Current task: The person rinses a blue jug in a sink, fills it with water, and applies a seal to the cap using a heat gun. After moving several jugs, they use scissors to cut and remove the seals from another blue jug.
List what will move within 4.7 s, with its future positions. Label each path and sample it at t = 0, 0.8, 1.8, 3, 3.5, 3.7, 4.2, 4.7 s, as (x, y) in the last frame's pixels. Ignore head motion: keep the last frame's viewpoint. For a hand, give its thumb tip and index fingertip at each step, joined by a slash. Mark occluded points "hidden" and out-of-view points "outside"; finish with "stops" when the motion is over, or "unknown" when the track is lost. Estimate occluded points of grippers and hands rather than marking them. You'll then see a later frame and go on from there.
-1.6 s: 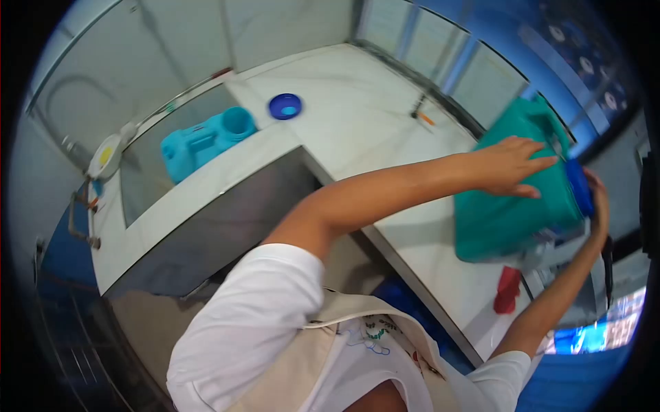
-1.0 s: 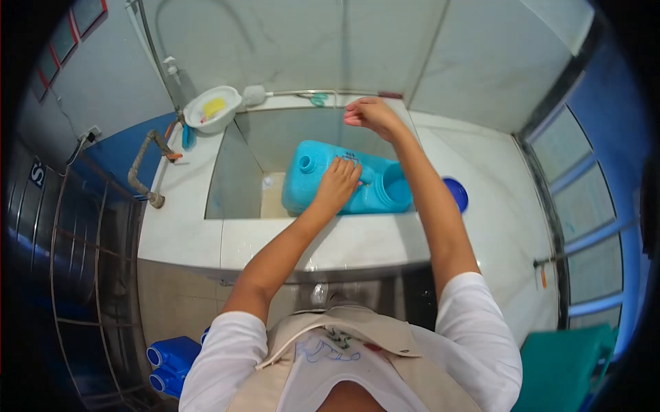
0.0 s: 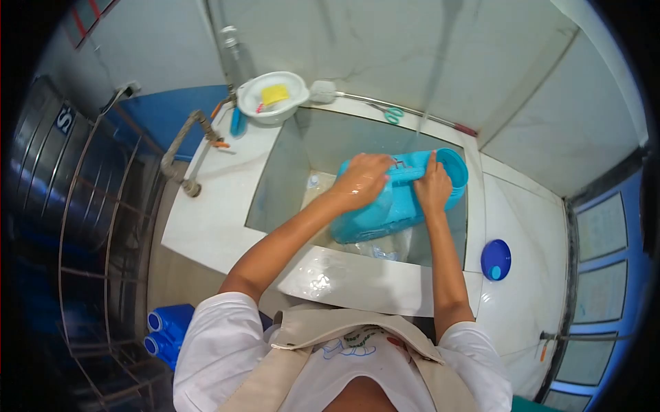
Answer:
light blue water jug: (397, 196) (405, 133) (437, 152) (434, 149) (465, 139) (456, 147) (525, 199) (563, 325)
orange valve lever: (221, 145) (220, 144) (201, 128) (217, 144) stops
left hand: (386, 176)/(391, 165) (213, 139)/(220, 140) (203, 123)/(206, 126) (237, 153)/(229, 140) (253, 113)/(266, 103) (289, 111)/(294, 101) (430, 244)/(424, 151) (506, 334)/(536, 258)
right hand: (422, 175)/(437, 153) (431, 186)/(420, 170) (415, 189)/(404, 176) (413, 189)/(402, 176) (422, 189)/(419, 170) (420, 193)/(413, 176) (506, 250)/(505, 228) (531, 363)/(537, 350)

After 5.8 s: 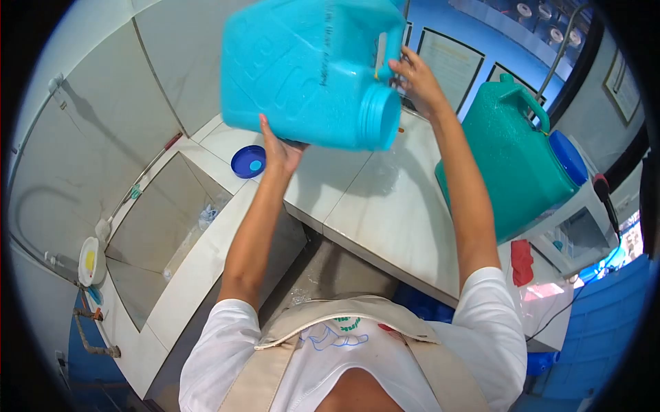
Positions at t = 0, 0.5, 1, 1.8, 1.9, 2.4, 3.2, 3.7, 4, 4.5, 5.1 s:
light blue water jug: (309, 74) (372, 99) (364, 94) (365, 104) stops
small printed plastic seal: hidden hidden hidden hidden hidden hidden hidden (545, 260) (519, 273) (521, 270) (520, 267)
left hand: (263, 113)/(285, 107) (336, 133)/(374, 143) (368, 162)/(326, 133) (357, 199)/(344, 174) (371, 212)/(367, 189) (482, 271)/(487, 268) (539, 261)/(540, 260) (545, 254)/(543, 255) (518, 270)/(517, 266) stops
right hand: (392, 58)/(391, 46) (385, 25)/(382, 33) (404, 116)/(395, 116) (407, 123)/(400, 121) (403, 156)/(400, 153) (505, 250)/(504, 247) (558, 235)/(558, 232) (546, 262)/(546, 251) (519, 262)/(524, 246) (537, 254)/(530, 250) (522, 263)/(515, 261)

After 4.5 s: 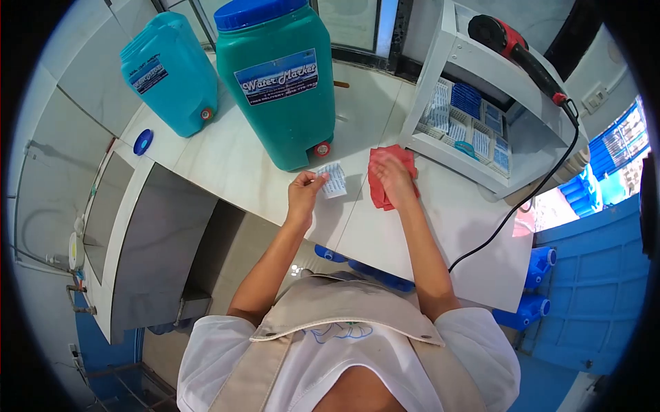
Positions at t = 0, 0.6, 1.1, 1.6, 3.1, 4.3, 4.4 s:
red and black heat gun: (507, 45) (507, 45) (501, 38) (506, 36) (390, 191) (393, 178) (400, 178)
small printed plastic seal: (331, 180) (329, 177) (322, 150) stops
left hand: (325, 174)/(319, 178) (322, 175)/(321, 180) (328, 163)/(327, 153) (329, 164)/(331, 157) (312, 152)/(322, 147) (307, 162)/(316, 159) (306, 159)/(317, 155)
right hand: (390, 158)/(379, 155) (346, 173)/(343, 172) (514, 32)/(523, 24) (522, 57)/(521, 52) (377, 223)/(376, 216) (384, 208)/(379, 203) (390, 210)/(388, 202)

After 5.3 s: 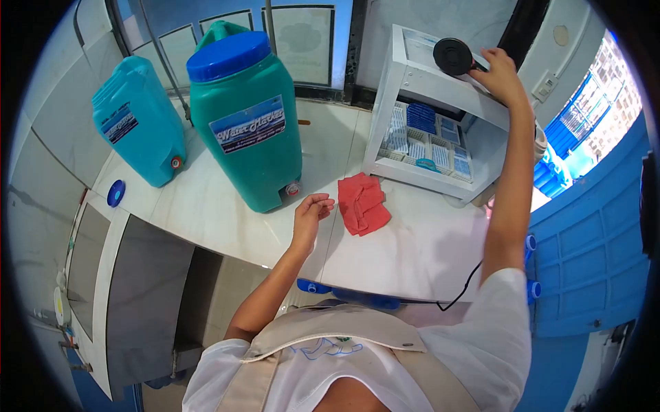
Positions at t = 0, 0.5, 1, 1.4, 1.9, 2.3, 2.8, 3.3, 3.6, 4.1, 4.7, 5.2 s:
red and black heat gun: (460, 59) (464, 63) (464, 63) (464, 63) (464, 63) (464, 63) (464, 63) (464, 63) (464, 63) (464, 63) (462, 54) (487, 77)
large printed plastic seal band: hidden hidden (384, 164) (331, 126) (249, 96) (220, 70) (233, 60) (232, 64) (232, 65) (230, 66) (235, 65) (228, 65)
left hand: (321, 204)/(329, 197) (343, 191)/(352, 186) (386, 141)/(381, 140) (330, 111)/(328, 116) (223, 75)/(236, 74) (159, 66)/(171, 60) (186, 62)/(189, 58) (180, 68)/(180, 55) (180, 77)/(181, 66) (174, 26)/(187, 19) (228, 21)/(236, 29) (222, 78)/(177, 63)
right hand: (479, 71)/(478, 60) (404, 135)/(412, 135) (393, 162)/(389, 163) (343, 116)/(341, 119) (251, 74)/(254, 81) (277, 44)/(273, 32) (277, 33)/(258, 13) (243, 22)/(241, 11) (258, 0)/outside outside (469, 76)/(477, 71) (487, 121)/(464, 115)

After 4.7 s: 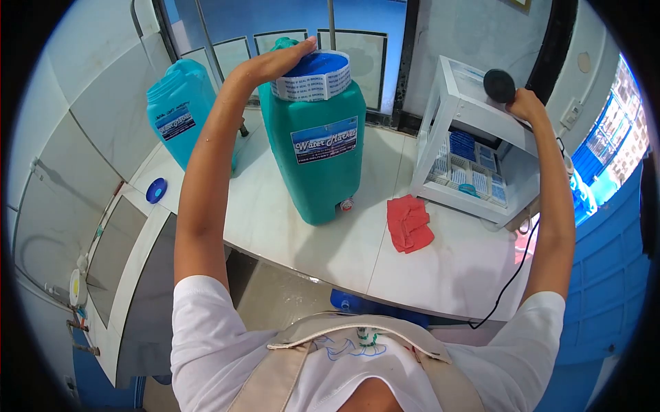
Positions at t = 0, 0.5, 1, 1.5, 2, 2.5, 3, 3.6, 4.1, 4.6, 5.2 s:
red and black heat gun: (503, 89) (529, 115) (480, 115) (440, 31) outside (488, 49) (498, 78) (474, 154) (358, 222) (233, 179) (356, 252)
left hand: (318, 42)/(314, 48) (313, 93)/(258, 71) (311, 94)/(268, 74) (311, 95)/(273, 78) (310, 100)/(267, 91) (307, 108)/(273, 94) (308, 106)/(281, 90) (280, 110)/(264, 87) (219, 137)/(218, 116) (188, 142)/(198, 125) (245, 102)/(267, 84)
right hand: (509, 108)/(515, 104) (529, 151)/(511, 146) (485, 150)/(467, 150) (456, 53)/(447, 71) (376, 12)/(385, 33) (523, 94)/(499, 104) (515, 102)/(496, 114) (476, 195)/(458, 191) (341, 261)/(343, 239) (210, 224)/(225, 197) (292, 286)/(312, 258)

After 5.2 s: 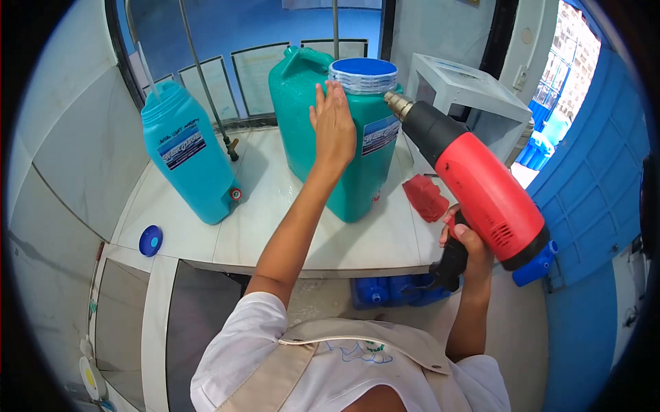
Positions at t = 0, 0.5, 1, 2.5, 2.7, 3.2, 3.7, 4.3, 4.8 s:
green water jug with blue cap: (335, 132) (335, 132) (335, 132) (339, 147) (339, 154) (358, 144) stops
red and black heat gun: (480, 191) (491, 90) (456, 32) (467, 77) stops
small clear printed seal sleeve: hidden hidden hidden hidden hidden hidden hidden (470, 132) (485, 141)
left hand: (339, 95)/(336, 82) (376, 74)/(333, 65) (319, 66)/(284, 71) (322, 202)/(314, 192) (389, 207)/(359, 219) (425, 204)/(389, 218) (458, 192)/(454, 175) (475, 136)/(471, 137) (486, 143)/(483, 145)
right hand: (462, 227)/(456, 206) (507, 109)/(493, 116) (477, 53)/(467, 55) (406, 82)/(387, 85) (390, 77)/(376, 83) (434, 134)/(428, 133) (464, 131)/(464, 130) (470, 140)/(468, 130) (490, 149)/(490, 122)

